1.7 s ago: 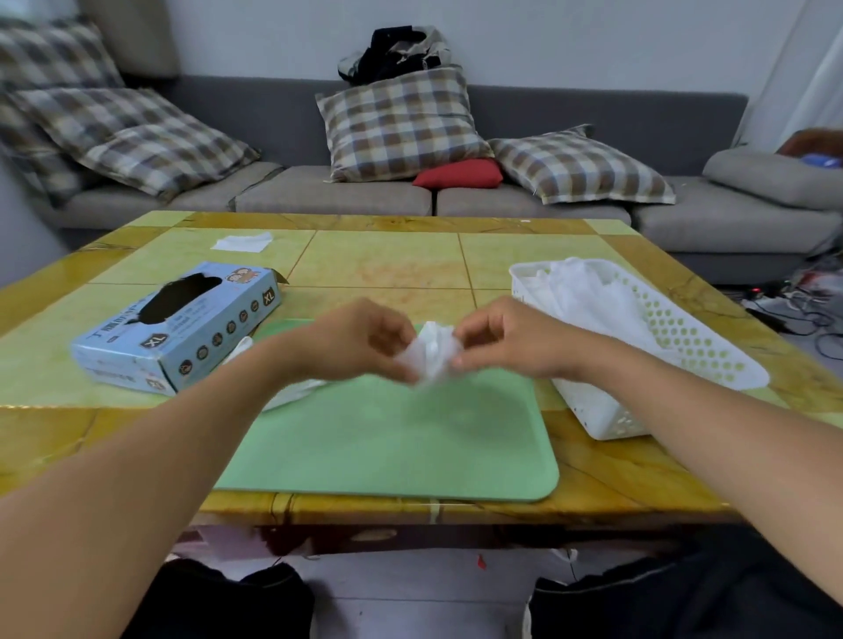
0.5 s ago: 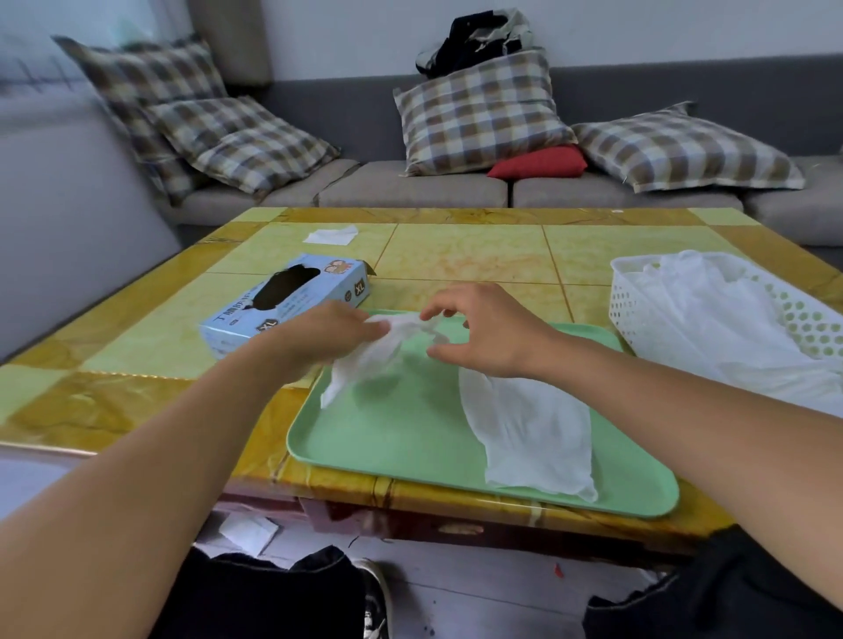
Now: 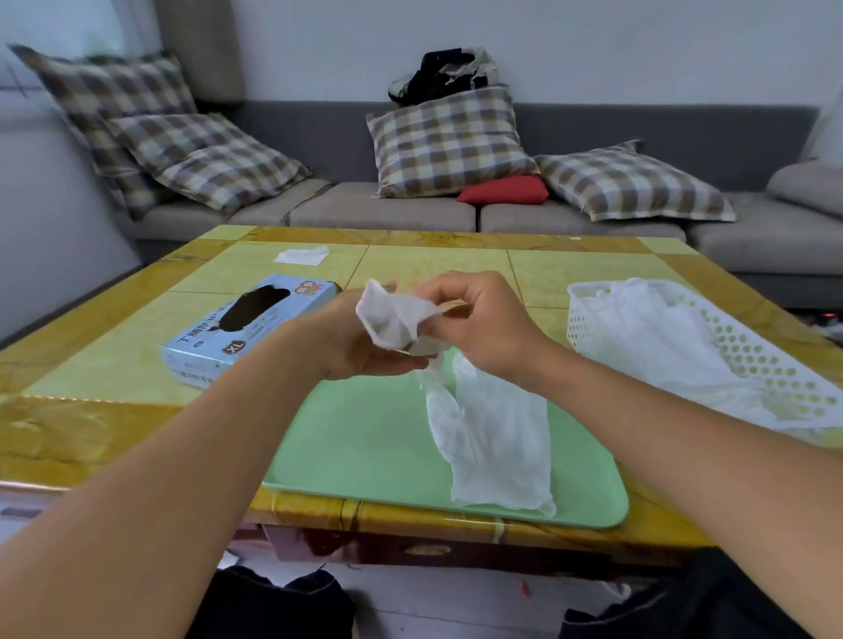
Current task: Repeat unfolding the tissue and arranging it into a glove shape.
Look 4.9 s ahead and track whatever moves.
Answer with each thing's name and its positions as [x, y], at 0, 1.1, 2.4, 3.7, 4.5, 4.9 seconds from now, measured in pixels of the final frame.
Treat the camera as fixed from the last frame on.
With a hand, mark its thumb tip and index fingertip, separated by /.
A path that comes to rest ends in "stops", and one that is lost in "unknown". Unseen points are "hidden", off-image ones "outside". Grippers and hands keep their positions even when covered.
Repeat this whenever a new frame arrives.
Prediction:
white disposable glove: [399, 324] [519, 325] [518, 294] [497, 447] [487, 438] [490, 429]
left hand: [404, 305]/[422, 328] [515, 240]/[528, 256] [500, 313]/[506, 304] [462, 415]/[464, 389] [432, 394]/[434, 381] [464, 389]/[452, 369]
right hand: [412, 323]/[411, 317] [524, 239]/[519, 256] [510, 308]/[516, 302] [466, 426]/[463, 387] [479, 449]/[475, 405] [510, 482]/[519, 473]

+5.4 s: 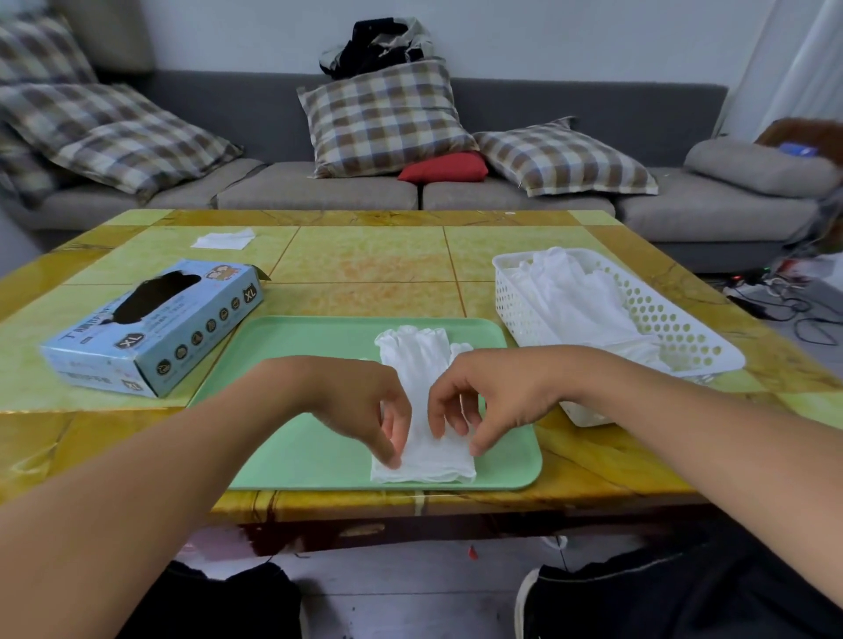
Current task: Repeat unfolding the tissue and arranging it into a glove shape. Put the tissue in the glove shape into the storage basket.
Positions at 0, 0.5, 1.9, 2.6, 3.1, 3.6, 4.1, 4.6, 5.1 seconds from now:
white disposable glove: hidden [422, 356] [663, 305] [611, 247] hidden hidden hidden hidden hidden
white disposable glove: [421, 402] [417, 350] [665, 291] [611, 240] [602, 304] [592, 328] [582, 345] [566, 318] [553, 329]
left hand: [400, 464]/[398, 455] [401, 425]/[431, 363] [623, 200]/[648, 213] [584, 247]/[586, 253] [585, 296]/[588, 296] [575, 349]/[546, 315] [564, 329]/[527, 334] [578, 360]/[533, 321] [540, 304]/[546, 308]
right hand: [467, 452]/[439, 434] [428, 345]/[428, 346] [679, 212]/[645, 213] [616, 265]/[614, 256] [644, 298]/[621, 299] [558, 315]/[538, 276] [541, 328]/[529, 309] [560, 362]/[542, 277] [551, 369]/[538, 299]

